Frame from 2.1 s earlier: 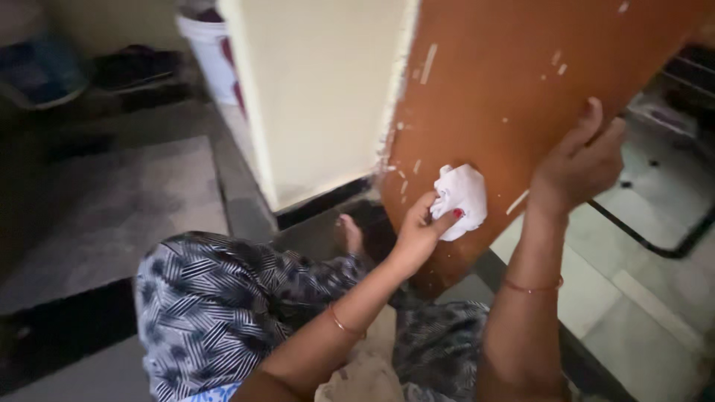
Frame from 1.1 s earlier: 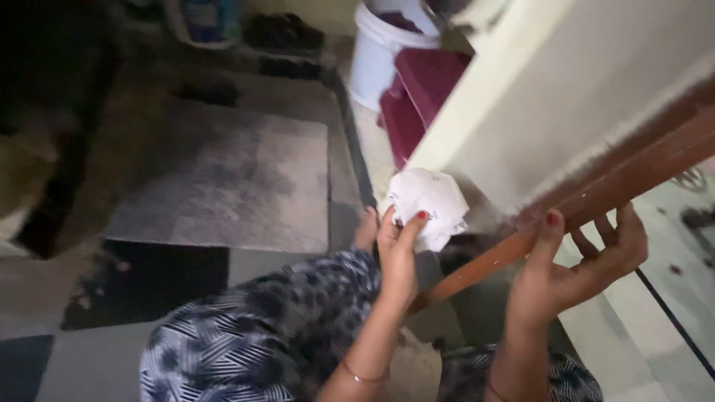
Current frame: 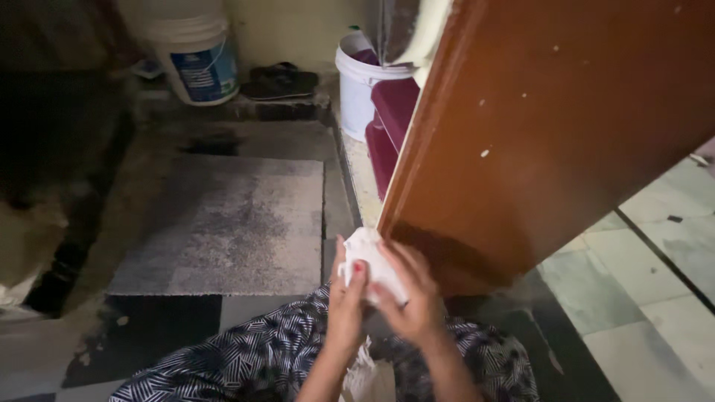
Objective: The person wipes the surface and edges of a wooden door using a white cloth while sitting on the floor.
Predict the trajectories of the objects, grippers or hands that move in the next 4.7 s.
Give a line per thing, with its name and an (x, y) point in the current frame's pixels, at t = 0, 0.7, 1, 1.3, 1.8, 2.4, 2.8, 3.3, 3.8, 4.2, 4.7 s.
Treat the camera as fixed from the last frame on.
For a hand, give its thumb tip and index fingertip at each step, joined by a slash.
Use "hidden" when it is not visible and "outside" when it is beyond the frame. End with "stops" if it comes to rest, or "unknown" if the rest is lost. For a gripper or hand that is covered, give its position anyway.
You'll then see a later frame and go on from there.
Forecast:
white cloth: (373, 266) (529, 140) (464, 160) (650, 163) (501, 174) (518, 203) (571, 222) (428, 208) (391, 258) (405, 253) (446, 228)
left hand: (358, 268)/(346, 245) (411, 296)/(415, 280) (418, 310)/(411, 288) (389, 310)/(382, 303) (394, 313)/(395, 284) (389, 312)/(384, 277) (394, 312)/(392, 279) (390, 306)/(394, 278) (382, 302)/(386, 276) (381, 302)/(385, 278) (380, 307)/(389, 290)
right hand: (376, 285)/(385, 242) (480, 161)/(524, 124) (448, 180)/(456, 149) (638, 161)/(701, 143) (464, 186)/(527, 164) (482, 217)/(516, 190) (562, 217)/(604, 221) (401, 218)/(431, 192) (382, 284)/(379, 261) (407, 271)/(394, 252) (433, 245)/(436, 222)

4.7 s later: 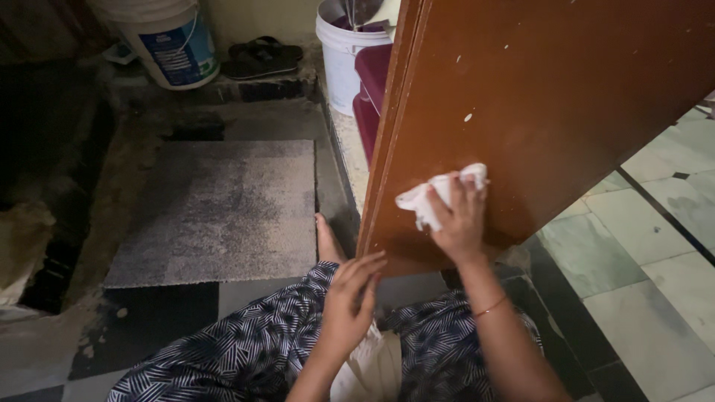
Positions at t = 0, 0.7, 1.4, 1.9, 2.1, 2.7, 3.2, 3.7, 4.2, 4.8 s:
white cloth: (440, 194) (492, 217) (410, 231) (500, 246) (460, 254) (390, 265) (516, 247) (434, 247) (384, 254) (355, 269)
left hand: (374, 278)/(382, 262) (378, 277)/(388, 260) (372, 274)/(379, 259) (372, 279)/(377, 266) (385, 287)/(392, 273) (386, 288)/(392, 274) (381, 287)/(385, 275) (386, 291)/(395, 278) (384, 288)/(391, 274) (379, 283)/(386, 268)
right hand: (427, 213)/(430, 189) (481, 216)/(521, 209) (396, 249)/(400, 227) (497, 240)/(512, 233) (455, 250)/(461, 240) (389, 281)/(386, 276) (509, 255)/(520, 239) (422, 268)/(445, 239) (375, 272)/(379, 255) (358, 294)/(359, 286)

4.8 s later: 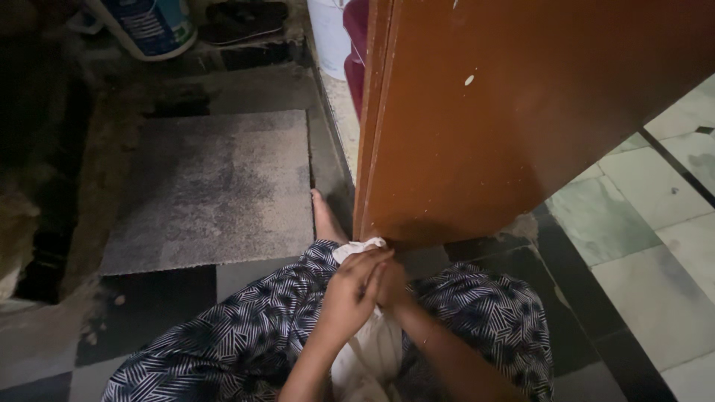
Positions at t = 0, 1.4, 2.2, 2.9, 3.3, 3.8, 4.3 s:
white cloth: (357, 248) (481, 230) (535, 224) (487, 217) (490, 216) (494, 200) (529, 71)
left hand: (380, 268)/(388, 251) (394, 281)/(401, 269) (395, 283)/(403, 270) (480, 168)/(461, 97) (486, 155)/(475, 95) (466, 152)/(454, 95) (453, 219)/(454, 177)
right hand: (361, 273)/(362, 264) (477, 228)/(474, 227) (552, 230)/(550, 213) (483, 225)/(499, 202) (490, 223)/(505, 199) (492, 212)/(507, 182) (497, 109)/(509, 69)

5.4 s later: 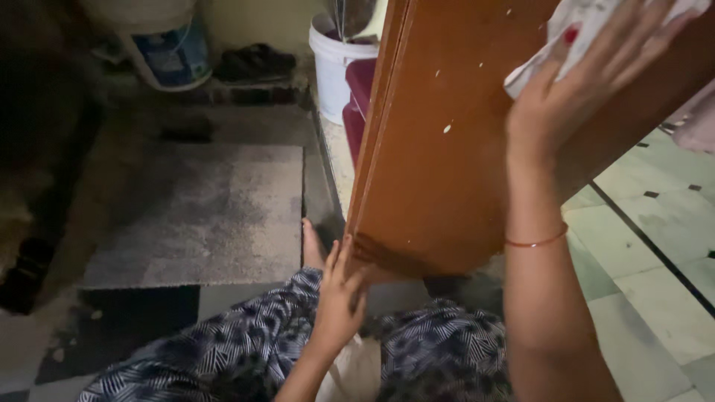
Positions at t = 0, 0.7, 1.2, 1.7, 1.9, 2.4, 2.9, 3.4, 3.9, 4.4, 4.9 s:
white cloth: (592, 33) (459, 50) (596, 52) (645, 146) (673, 110) (593, 195) (527, 241) (477, 285) (375, 292) (483, 278) (376, 287)
left hand: (363, 292)/(371, 268) (388, 307)/(396, 294) (384, 301)/(390, 287) (386, 300)/(388, 288) (383, 298)/(387, 288) (372, 312)/(396, 288) (371, 315)/(395, 295) (372, 316)/(393, 293) (371, 304)/(385, 285) (367, 300)/(374, 282) (369, 309)/(375, 292)
right hand: (535, 61)/(600, 5) (486, 40)/outside (641, 44)/(677, 35) (641, 156)/(658, 142) (677, 113)/(677, 91) (579, 190)/(612, 185) (507, 241)/(540, 235) (477, 280)/(483, 274) (394, 294)/(385, 284) (492, 263)/(500, 256) (368, 294)/(362, 294)

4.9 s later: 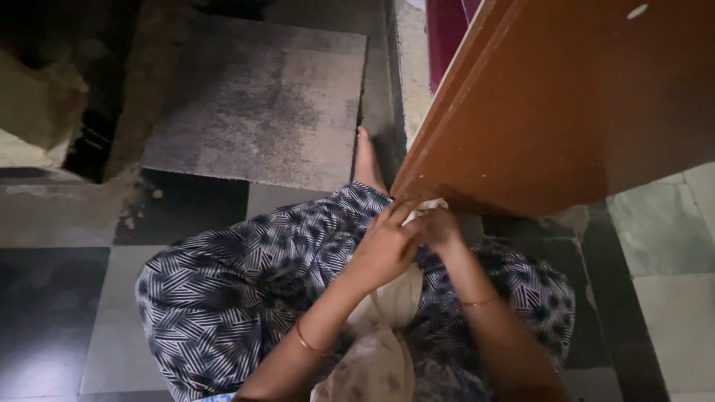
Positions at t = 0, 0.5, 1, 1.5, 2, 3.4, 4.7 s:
white cloth: (425, 209) (471, 186) (558, 208) (522, 203) (451, 172) (460, 178) (418, 202)
left hand: (418, 240)/(428, 222) (417, 238)/(424, 213) (417, 243)/(425, 222) (414, 241)/(421, 221) (411, 242)/(413, 218) (415, 244)/(417, 221) (415, 246)/(419, 228)
right hand: (416, 215)/(409, 214) (521, 195)/(512, 187) (597, 194)/(603, 183) (553, 190)/(556, 178) (421, 190)/(411, 163) (427, 200)/(417, 171) (404, 218)/(400, 201)

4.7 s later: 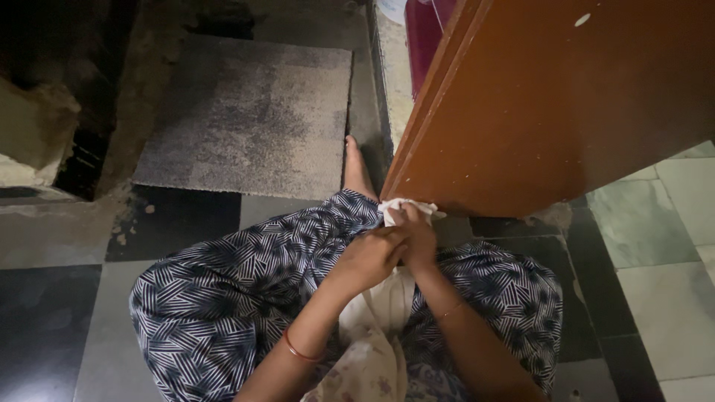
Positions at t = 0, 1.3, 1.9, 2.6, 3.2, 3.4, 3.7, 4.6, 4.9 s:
white cloth: (407, 210) (526, 218) (466, 221) (455, 202) (569, 207) (559, 192) (457, 177) (598, 180) (633, 196)
left hand: (404, 248)/(407, 232) (400, 251)/(406, 240) (404, 257)/(411, 245) stops
right hand: (393, 226)/(389, 210) (530, 212)/(536, 207) (475, 208)/(479, 207) (486, 201)/(475, 195) (558, 203)/(586, 190) (537, 194)/(579, 183) (441, 190)/(459, 174) (601, 182)/(626, 172) (658, 210)/(665, 199)

